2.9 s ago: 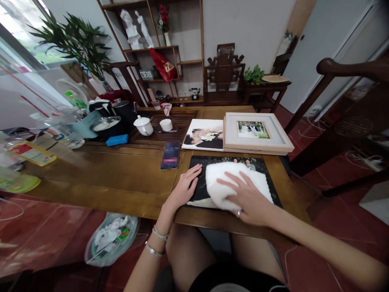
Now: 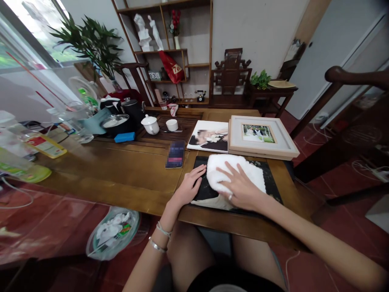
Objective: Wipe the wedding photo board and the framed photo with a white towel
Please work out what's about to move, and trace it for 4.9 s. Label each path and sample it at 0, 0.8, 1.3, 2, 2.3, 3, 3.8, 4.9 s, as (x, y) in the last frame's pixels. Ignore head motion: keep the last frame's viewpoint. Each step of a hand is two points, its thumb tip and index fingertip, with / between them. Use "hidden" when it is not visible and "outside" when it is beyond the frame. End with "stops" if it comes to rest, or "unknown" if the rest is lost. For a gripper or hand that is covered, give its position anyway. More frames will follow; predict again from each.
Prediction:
white towel: (235, 177) (235, 187) (248, 168) (249, 166) (242, 199) (247, 188) (246, 205) (252, 174)
right hand: (223, 192)/(216, 185) (229, 210)/(217, 202) (236, 180)/(230, 173) (236, 175)/(233, 170) (238, 227)/(228, 220) (242, 210)/(231, 204) (247, 237)/(236, 230) (249, 188)/(240, 183)

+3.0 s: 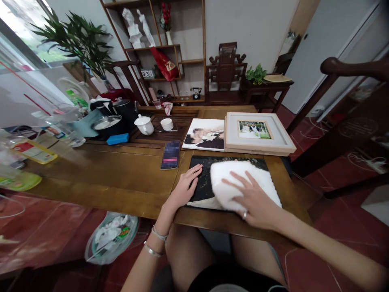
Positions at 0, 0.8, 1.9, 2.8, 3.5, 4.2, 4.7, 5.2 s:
white towel: (243, 187) (243, 205) (248, 172) (253, 167) (248, 166) (242, 168) (226, 202) (216, 164)
right hand: (239, 210)/(227, 204) (244, 238)/(232, 230) (245, 186)/(236, 182) (246, 179)/(239, 173) (239, 178)/(231, 171) (228, 181)/(222, 172) (208, 229)/(203, 218) (198, 158)/(197, 152)

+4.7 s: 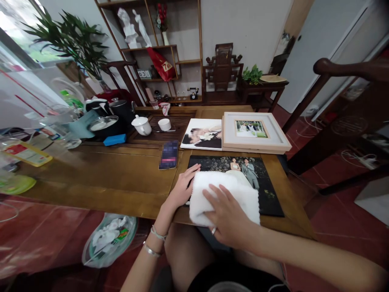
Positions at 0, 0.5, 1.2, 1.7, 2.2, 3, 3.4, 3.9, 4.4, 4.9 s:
white towel: (224, 200) (214, 163) (236, 179) (240, 165) (227, 180) (235, 172) (233, 200) (247, 168) (242, 171) (243, 206)
right hand: (207, 227)/(203, 216) (197, 157)/(195, 152) (224, 198)/(217, 192) (226, 170)/(221, 165) (221, 199)/(211, 193) (226, 185)/(218, 179) (226, 230)/(216, 222) (240, 181)/(233, 178) (237, 186)/(229, 181) (245, 237)/(234, 231)

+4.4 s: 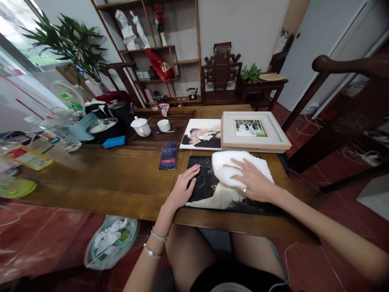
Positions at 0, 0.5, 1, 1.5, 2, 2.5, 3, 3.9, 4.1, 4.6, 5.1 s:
white towel: (242, 171) (243, 206) (248, 174) (244, 168) (231, 186) (226, 199) (235, 169) (224, 203) (229, 192) (208, 162) (241, 166)
right hand: (237, 186)/(228, 181) (245, 238)/(234, 232) (243, 194)/(235, 191) (238, 182)/(230, 177) (231, 208)/(220, 202) (222, 230)/(214, 220) (219, 185)/(216, 176) (207, 231)/(206, 220) (221, 218)/(211, 207) (194, 158)/(187, 152) (230, 174)/(222, 168)

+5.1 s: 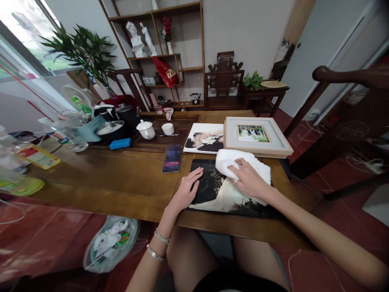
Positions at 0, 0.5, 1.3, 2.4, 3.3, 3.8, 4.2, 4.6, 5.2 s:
white towel: (244, 170) (238, 189) (239, 174) (238, 197) (242, 206) (251, 174) (243, 197) (251, 176) (249, 169)
right hand: (234, 178)/(226, 172) (220, 200)/(216, 191) (224, 183)/(220, 178) (226, 229)/(223, 219) (233, 242)/(228, 230) (243, 190)/(239, 186) (244, 227)/(235, 219) (247, 196)/(240, 193) (242, 180)/(239, 178)

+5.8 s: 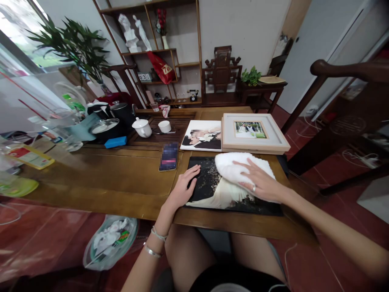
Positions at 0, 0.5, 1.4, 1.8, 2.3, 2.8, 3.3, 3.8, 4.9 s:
white towel: (244, 170) (233, 200) (235, 173) (230, 197) (232, 170) (235, 182) (217, 164) (233, 185) (235, 181)
right hand: (239, 184)/(234, 181) (234, 229)/(223, 224) (224, 187)/(215, 181) (210, 226)/(206, 213) (214, 185)/(210, 176) (219, 189)/(215, 181) (203, 163)/(199, 154) (227, 200)/(216, 194) (229, 194)/(219, 190)

